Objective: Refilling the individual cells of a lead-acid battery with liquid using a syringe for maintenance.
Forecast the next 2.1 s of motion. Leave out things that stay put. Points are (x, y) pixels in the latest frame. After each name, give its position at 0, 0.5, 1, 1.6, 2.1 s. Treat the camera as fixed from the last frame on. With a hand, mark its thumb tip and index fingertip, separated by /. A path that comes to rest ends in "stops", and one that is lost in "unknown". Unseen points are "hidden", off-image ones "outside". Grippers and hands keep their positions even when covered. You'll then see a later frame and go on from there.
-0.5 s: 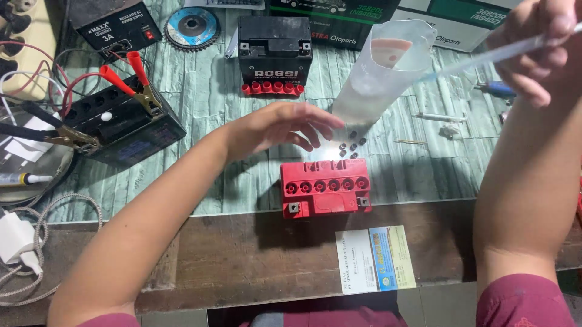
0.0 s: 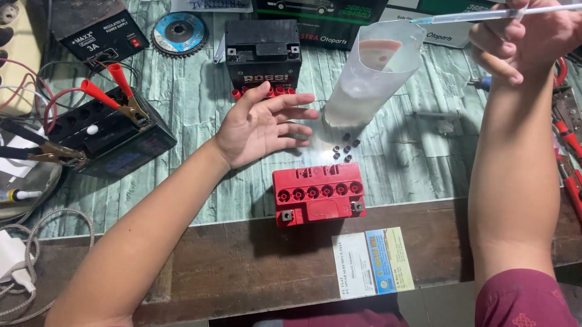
thin clear syringe with blue tip: (498, 14) (499, 23) (487, 28) (478, 32) (475, 33)
left hand: (267, 85)/(313, 99) (270, 91)/(312, 96) (273, 93)/(312, 96) (286, 115)/(319, 105) (288, 112)/(317, 104)
right hand: outside/(521, 13) outside/(508, 19) outside/(488, 22) (581, 22)/(476, 26) (574, 22)/(474, 27)

